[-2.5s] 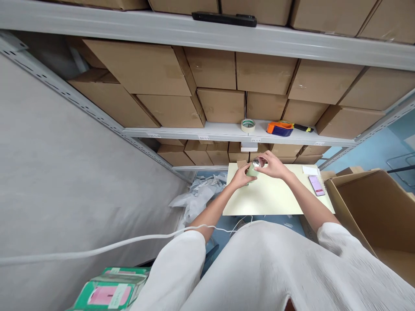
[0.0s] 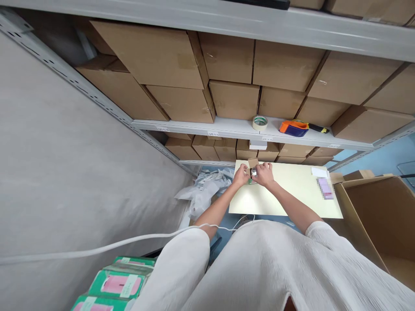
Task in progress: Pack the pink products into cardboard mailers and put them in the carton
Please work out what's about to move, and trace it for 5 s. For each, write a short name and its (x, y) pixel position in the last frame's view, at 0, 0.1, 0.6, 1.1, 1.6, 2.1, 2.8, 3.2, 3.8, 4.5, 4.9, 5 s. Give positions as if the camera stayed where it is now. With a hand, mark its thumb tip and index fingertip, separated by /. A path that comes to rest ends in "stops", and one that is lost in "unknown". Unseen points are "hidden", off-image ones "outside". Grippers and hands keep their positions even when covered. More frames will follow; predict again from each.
small green product box with white lid: (252, 179) (252, 179) (254, 177) (255, 176) (255, 176) (254, 177) (246, 171) (243, 164) (240, 161) (244, 163) stops
orange and blue tape dispenser: (294, 129) (294, 129) (294, 129) (294, 129) (294, 129) (294, 129) (294, 129) (294, 129) (294, 129) (295, 132) (303, 167) (305, 175)
left hand: (247, 177)/(247, 168) (247, 177)/(248, 168) (248, 171)/(246, 168) (249, 172)/(250, 168) (252, 176)/(251, 170) (252, 177)/(252, 172) (241, 170)/(245, 165) (238, 165)/(240, 160) (251, 167)/(254, 163) (275, 178)/(279, 174) (280, 186)/(284, 183) (283, 189)/(287, 186)
right hand: (253, 175)/(255, 171) (253, 176)/(254, 171) (263, 169)/(262, 168) (262, 173)/(259, 167) (259, 175)/(258, 170) (260, 177)/(257, 172) (250, 174)/(249, 165) (245, 168)/(244, 160) (292, 142)/(290, 136) (301, 141)/(298, 133) (306, 176)/(306, 169) (307, 183)/(307, 177)

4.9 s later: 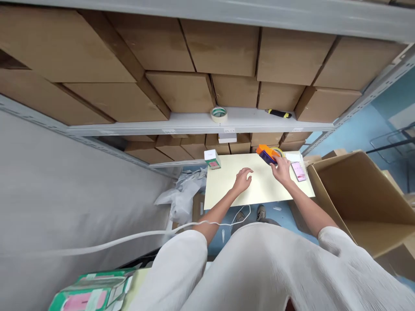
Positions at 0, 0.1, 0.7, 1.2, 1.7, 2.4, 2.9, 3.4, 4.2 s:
orange and blue tape dispenser: (268, 155) (272, 164) (290, 182) stops
left hand: (249, 178)/(254, 174) (253, 181)/(257, 177) (262, 189)/(267, 187) (270, 188)/(274, 186) (260, 193)/(263, 189) (208, 275)/(207, 265) outside outside unknown
right hand: (271, 164)/(271, 157) (275, 171)/(275, 165) (288, 187)/(289, 184) (287, 184)/(289, 183) (271, 181)/(268, 181) (206, 253)/(206, 254) outside outside unknown

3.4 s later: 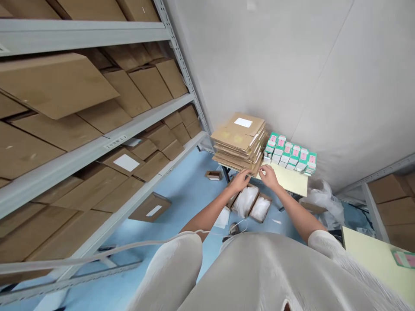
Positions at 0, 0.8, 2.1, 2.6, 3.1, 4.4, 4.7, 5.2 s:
brown cardboard mailer with white label: (239, 130) (237, 132) (242, 128) (289, 152) (359, 229) outside outside (399, 307)
left hand: (249, 177)/(254, 172) (230, 148)/(236, 141) (234, 143)/(244, 137) (278, 169)/(290, 168) (340, 240)/(359, 250) (378, 294)/(390, 309) (376, 293)/(386, 304) (372, 296)/(380, 303)
right hand: (260, 170)/(258, 171) (238, 152)/(240, 142) (247, 146)/(244, 136) (292, 177)/(291, 166) (357, 263)/(357, 244) outside outside outside

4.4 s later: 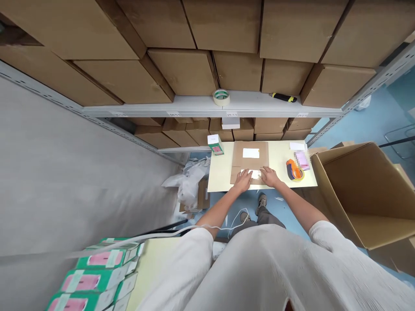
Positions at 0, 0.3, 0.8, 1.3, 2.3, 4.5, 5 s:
brown cardboard mailer with white label: (250, 162) (250, 161) (250, 161) (251, 162) (254, 162) (258, 148) (256, 150)
left hand: (249, 179)/(253, 172) (248, 176)/(251, 170) (251, 177)/(252, 170) (248, 178)/(250, 169) (247, 176)/(248, 167) (235, 143)/(231, 142) (231, 140)/(232, 138)
right hand: (263, 177)/(259, 170) (263, 170)/(259, 165) (259, 167)/(255, 161) (259, 171)/(259, 167) (262, 166)/(264, 159) (278, 146)/(281, 145) (277, 145)/(273, 146)

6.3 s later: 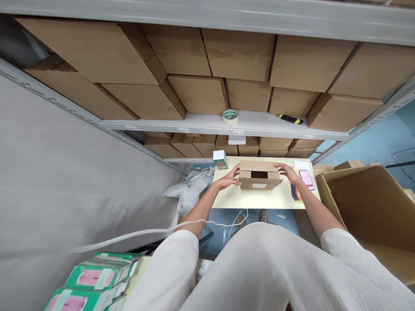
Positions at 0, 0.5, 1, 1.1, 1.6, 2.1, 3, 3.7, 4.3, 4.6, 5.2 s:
orange and blue tape dispenser: (296, 192) (296, 192) (297, 191) (296, 187) (294, 186) (291, 169) (270, 165) (268, 174) (270, 172) stops
brown cardboard mailer with white label: (259, 175) (261, 174) (261, 173) (261, 173) (261, 173) (260, 172) hidden (254, 182) (255, 180) stops
left hand: (241, 180)/(242, 163) (251, 173)/(250, 163) (258, 179)/(256, 167) (259, 180)/(257, 167) (260, 183)/(256, 167) (256, 183)/(253, 167) unknown
right hand: (281, 166)/(275, 167) (274, 172)/(274, 167) (291, 181)/(292, 181) (293, 186)/(295, 187) (293, 190)/(294, 191) (297, 171)/(295, 173) (279, 167)/(278, 169) (276, 174)/(274, 176) (277, 172)/(277, 174) (273, 181)/(277, 174) (276, 180)/(272, 171)

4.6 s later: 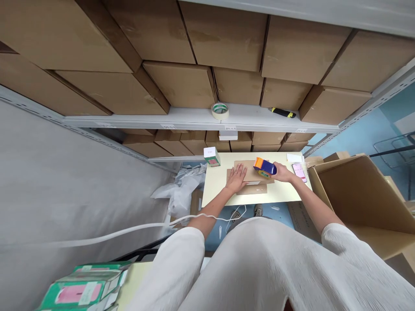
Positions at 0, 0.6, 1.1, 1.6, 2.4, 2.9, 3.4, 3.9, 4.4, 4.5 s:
orange and blue tape dispenser: (266, 168) (265, 167) (265, 166) (265, 168) (260, 168) (256, 168) (259, 163) stops
left hand: (248, 182)/(247, 168) (245, 180)/(246, 168) (252, 164)/(251, 161) (257, 166)/(252, 161) (245, 167)/(239, 159) (238, 167)/(228, 162) unknown
right hand: (268, 177)/(272, 170) (271, 175)/(267, 167) (270, 175)/(265, 166) (271, 176)/(264, 166) (267, 175)/(265, 167) (267, 174)/(265, 166) (270, 169)/(267, 163) stops

